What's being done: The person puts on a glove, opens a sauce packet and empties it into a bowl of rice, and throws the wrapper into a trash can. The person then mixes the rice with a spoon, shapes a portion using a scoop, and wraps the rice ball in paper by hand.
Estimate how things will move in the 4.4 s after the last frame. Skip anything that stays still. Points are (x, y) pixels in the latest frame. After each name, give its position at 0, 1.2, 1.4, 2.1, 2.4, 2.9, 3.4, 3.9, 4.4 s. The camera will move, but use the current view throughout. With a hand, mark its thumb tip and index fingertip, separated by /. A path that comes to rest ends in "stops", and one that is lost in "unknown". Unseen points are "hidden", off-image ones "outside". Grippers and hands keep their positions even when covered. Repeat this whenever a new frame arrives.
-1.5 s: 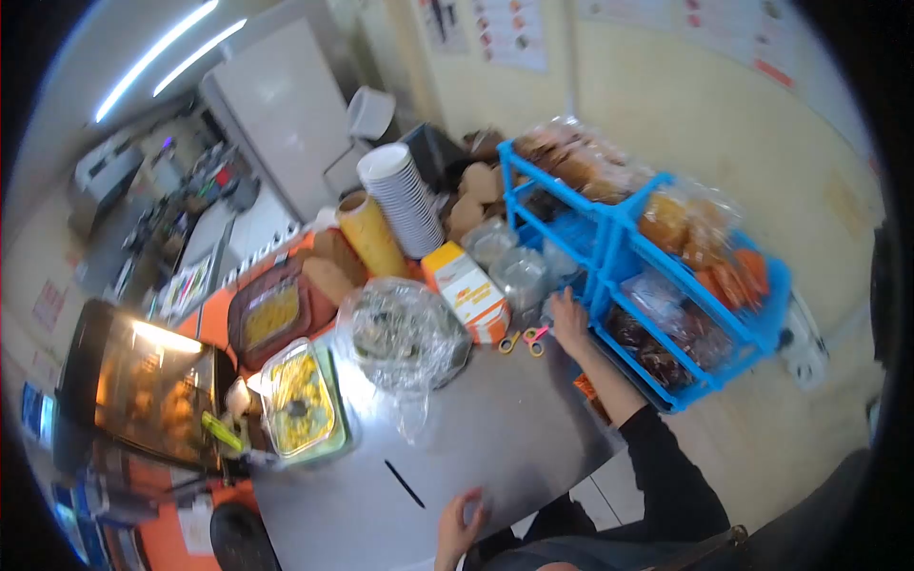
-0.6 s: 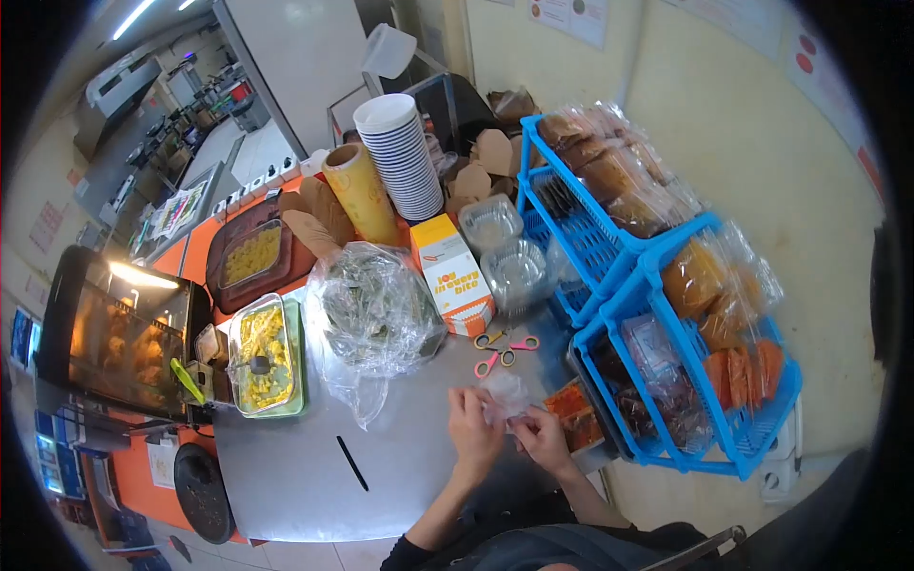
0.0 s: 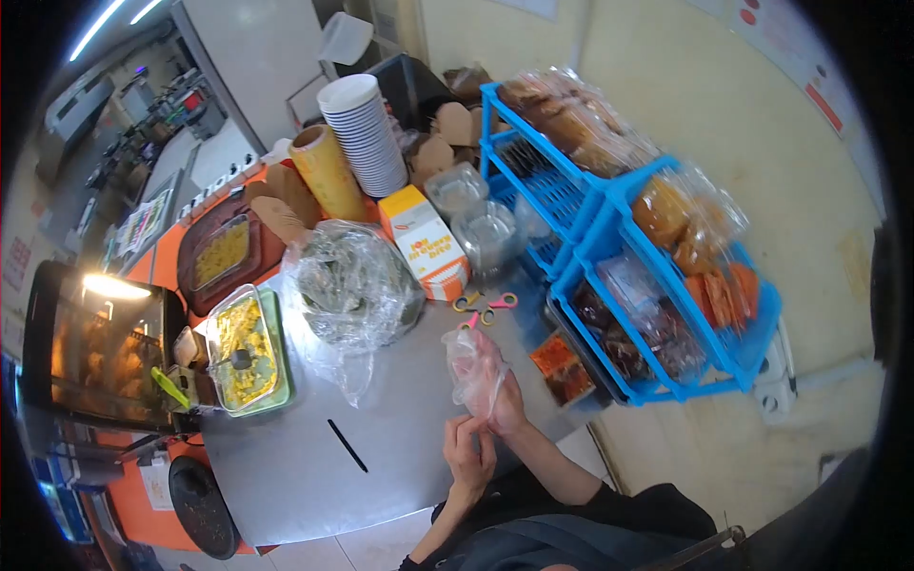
orange sauce packet: (551, 355) (551, 355) (551, 355) (555, 355) (495, 375) outside outside hidden hidden
left hand: (479, 425)/(478, 420) (532, 454)/(533, 452) (535, 382)/(531, 376) (542, 351)/(538, 348) (484, 397)/(481, 394) outside outside unknown
right hand: (489, 364)/(470, 341) (491, 398)/(498, 345) (557, 412)/(558, 383) (586, 436)/(593, 401) (584, 414)/(576, 386) (321, 569)/(301, 520) outside unknown

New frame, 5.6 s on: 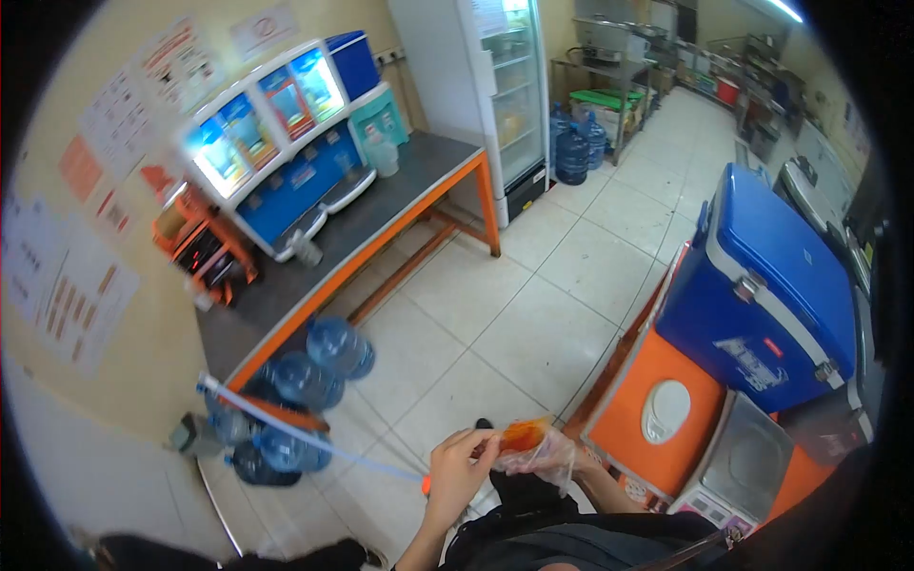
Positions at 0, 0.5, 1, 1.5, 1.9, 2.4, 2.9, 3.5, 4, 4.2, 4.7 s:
orange sauce packet: (521, 435) (467, 177) (586, 116) (656, 96) (714, 113) (774, 130) (813, 171) (834, 191) (836, 194) (836, 197) (831, 200)
left hand: (494, 443)/(494, 437) (442, 176)/(445, 179) (574, 107)/(574, 109) (645, 90)/(644, 91) (711, 103)/(711, 104) (771, 124)/(770, 125) (812, 170)/(812, 172) (833, 187)/(835, 186) (835, 192)/(837, 193) (834, 195)/(835, 196) (830, 198)/(829, 200)
right hand: (517, 464)/(503, 435) (460, 190)/(458, 186) (577, 116)/(582, 119) (650, 94)/(654, 97) (713, 113)/(713, 119) (776, 131)/(774, 133) (815, 169)/(815, 172) (835, 194)/(833, 196) (838, 195)/(835, 197) (838, 197)/(835, 199) (829, 193)/(831, 202)

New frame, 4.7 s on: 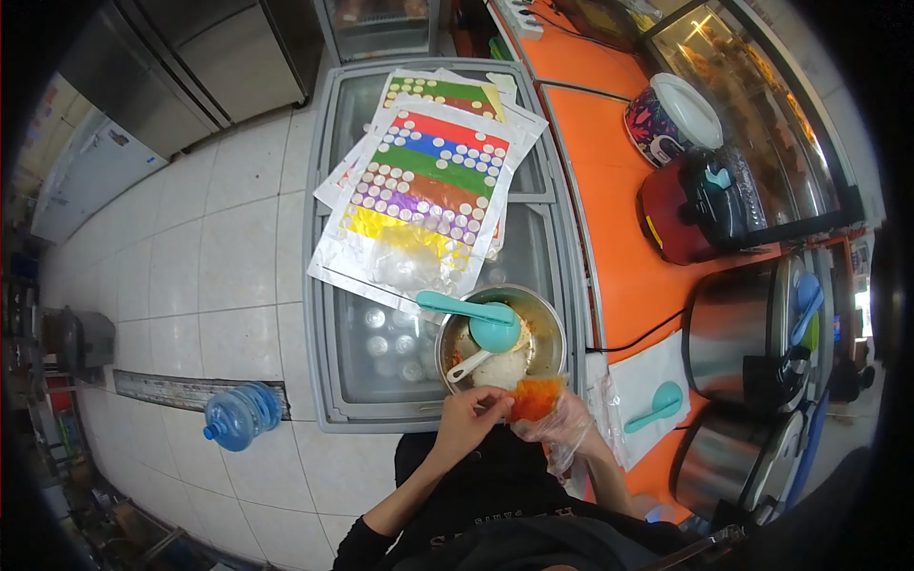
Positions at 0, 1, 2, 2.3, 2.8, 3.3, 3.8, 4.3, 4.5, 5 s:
right hand: (524, 425)/(528, 390) (536, 405)/(532, 387) (525, 404)/(536, 412) (531, 408)/(532, 414) (532, 415)/(531, 409) (543, 406)/(537, 398) (517, 411)/(520, 411) (524, 410)/(524, 412) (541, 405)/(544, 384) (532, 425)/(519, 399)

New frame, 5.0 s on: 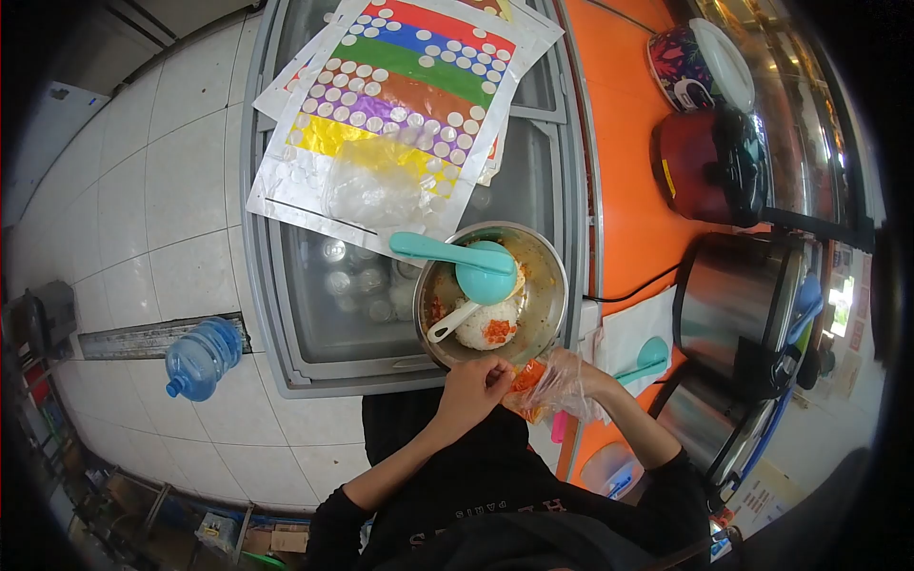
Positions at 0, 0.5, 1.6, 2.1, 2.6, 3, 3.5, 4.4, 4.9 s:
orange sauce packet: (527, 385) (525, 382) (529, 385) (530, 387) (530, 385) (535, 378) (535, 368) (553, 375) (549, 368)
right hand: (531, 405)/(514, 367) (522, 383)/(519, 380) (533, 375)/(526, 375) (525, 382)/(517, 376) (525, 375)/(521, 370) (530, 365)/(523, 357) (558, 374)/(552, 378) (529, 395)/(530, 384) (533, 378)/(534, 377)

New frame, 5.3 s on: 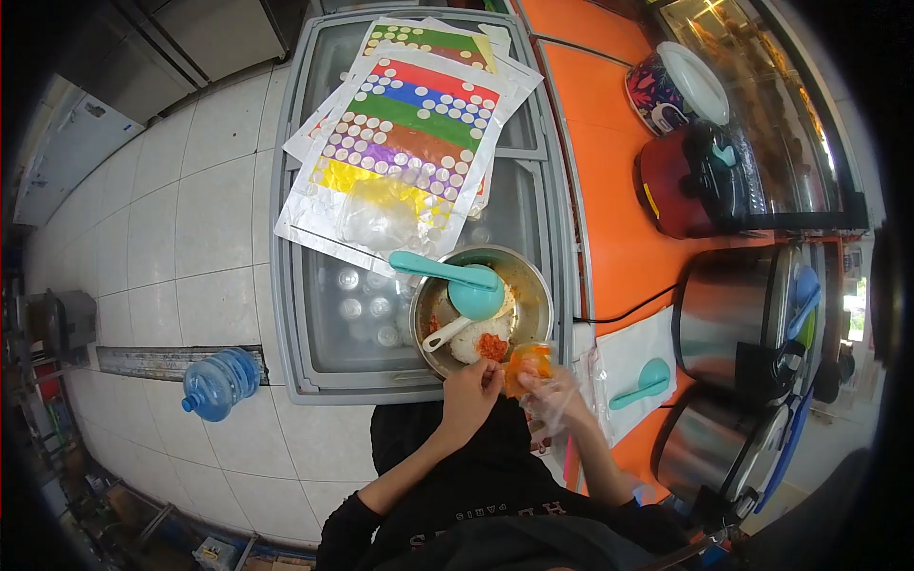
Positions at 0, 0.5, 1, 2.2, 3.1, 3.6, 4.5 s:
orange sauce packet: (527, 367) (521, 373) (523, 374) (510, 381) (522, 385) (527, 377) (467, 413)
left hand: (500, 372)/(496, 370) (495, 372)/(491, 369) (498, 375)/(493, 372) (491, 371)/(486, 370) (500, 379)/(496, 379) (499, 373)/(495, 374) (422, 430)/(421, 423)
right hand: (524, 374)/(526, 373) (519, 388)/(520, 387) (521, 378)/(521, 380) (530, 387)/(525, 366) (511, 381)/(507, 375) (519, 366)/(519, 367) (489, 402)/(492, 387)

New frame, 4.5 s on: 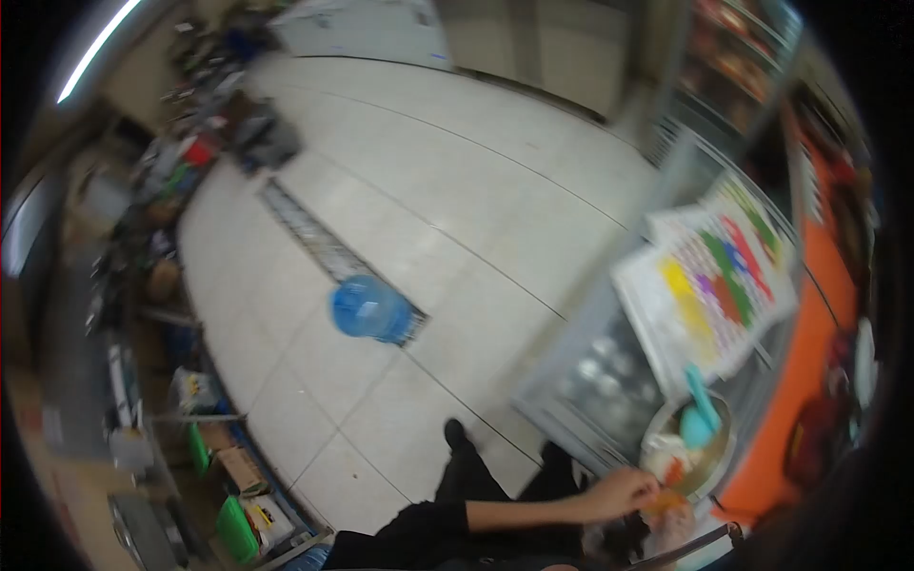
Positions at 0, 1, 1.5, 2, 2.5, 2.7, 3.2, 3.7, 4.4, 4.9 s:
orange sauce packet: (663, 504) (207, 210) (214, 160) (230, 101) (234, 94) (239, 102) (229, 106) (232, 107) hidden hidden
left hand: (646, 496)/(645, 491) (91, 269)/(93, 269) (196, 237)/(197, 241) (204, 171)/(204, 175) (203, 138)/(204, 140) (204, 143)/(205, 146) (206, 151)/(210, 153) (183, 117)/(191, 112) (204, 129)/(211, 119) (177, 214)/(176, 213)
right hand: (666, 507)/(671, 498) (210, 211)/(213, 211) (215, 161)/(216, 160) (229, 104)/(231, 104) (233, 95)/(235, 96) (240, 102)/(241, 101) (229, 105)/(232, 104) (232, 108)/(235, 105) (217, 123)/(230, 120) (168, 227)/(186, 217)

